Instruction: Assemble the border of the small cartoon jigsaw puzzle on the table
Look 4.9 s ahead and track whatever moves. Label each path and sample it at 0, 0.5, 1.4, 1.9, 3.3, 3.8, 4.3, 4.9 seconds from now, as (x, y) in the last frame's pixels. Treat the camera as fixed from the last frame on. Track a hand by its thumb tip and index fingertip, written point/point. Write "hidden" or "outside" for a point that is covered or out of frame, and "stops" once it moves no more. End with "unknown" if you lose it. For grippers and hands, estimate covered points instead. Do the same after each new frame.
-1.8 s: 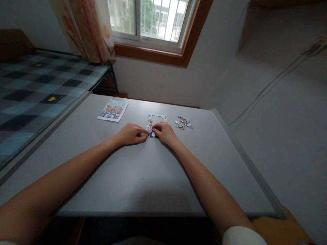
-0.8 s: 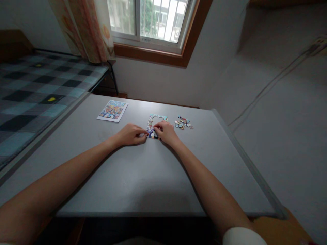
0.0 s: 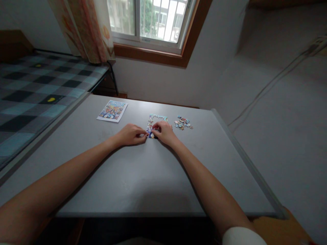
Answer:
left hand: (145, 137)/(148, 137) (146, 138)/(150, 136) (149, 139)/(154, 136) (150, 141)/(157, 137) (146, 131)/(148, 130) (147, 132)/(149, 131) stops
right hand: (152, 131)/(152, 129) (179, 118)/(178, 118) (184, 127)/(184, 125) (180, 128)/(181, 126) (180, 118)/(182, 117) (179, 116)/(178, 114) (195, 120)/(194, 120) (188, 124)/(186, 122)

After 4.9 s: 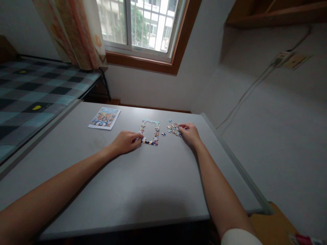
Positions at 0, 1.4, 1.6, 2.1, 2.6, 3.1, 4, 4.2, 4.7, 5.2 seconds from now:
blue and white jigsaw piece: (179, 127) (157, 121) (147, 129) (145, 134) (145, 136) (144, 136) (147, 139) (146, 138) (152, 132) (149, 136)
right hand: (180, 128)/(178, 126) (157, 122)/(157, 120) (148, 132)/(148, 130) (147, 137)/(145, 136) (148, 138)/(145, 138) (146, 140)/(144, 139) (148, 140)/(147, 139) (147, 141)/(146, 139) (152, 135)/(149, 132) (150, 137)/(148, 137)

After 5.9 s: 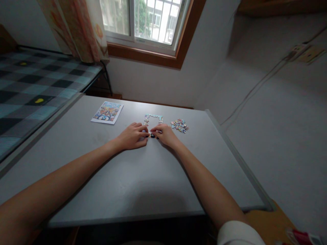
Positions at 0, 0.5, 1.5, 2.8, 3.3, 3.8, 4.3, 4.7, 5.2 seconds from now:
right hand: (152, 133)/(150, 132) (154, 134)/(150, 135) (156, 134)/(152, 137) (192, 123)/(187, 120) (192, 123)/(188, 121) (192, 123)/(187, 121) (192, 123)/(188, 120) (190, 120)/(189, 121) (183, 129)/(185, 129)

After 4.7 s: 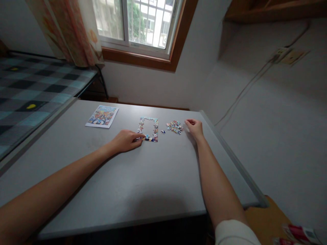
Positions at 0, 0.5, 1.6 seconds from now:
right hand: (185, 121)/(184, 122) (179, 130)/(181, 130) (180, 127)/(181, 127)

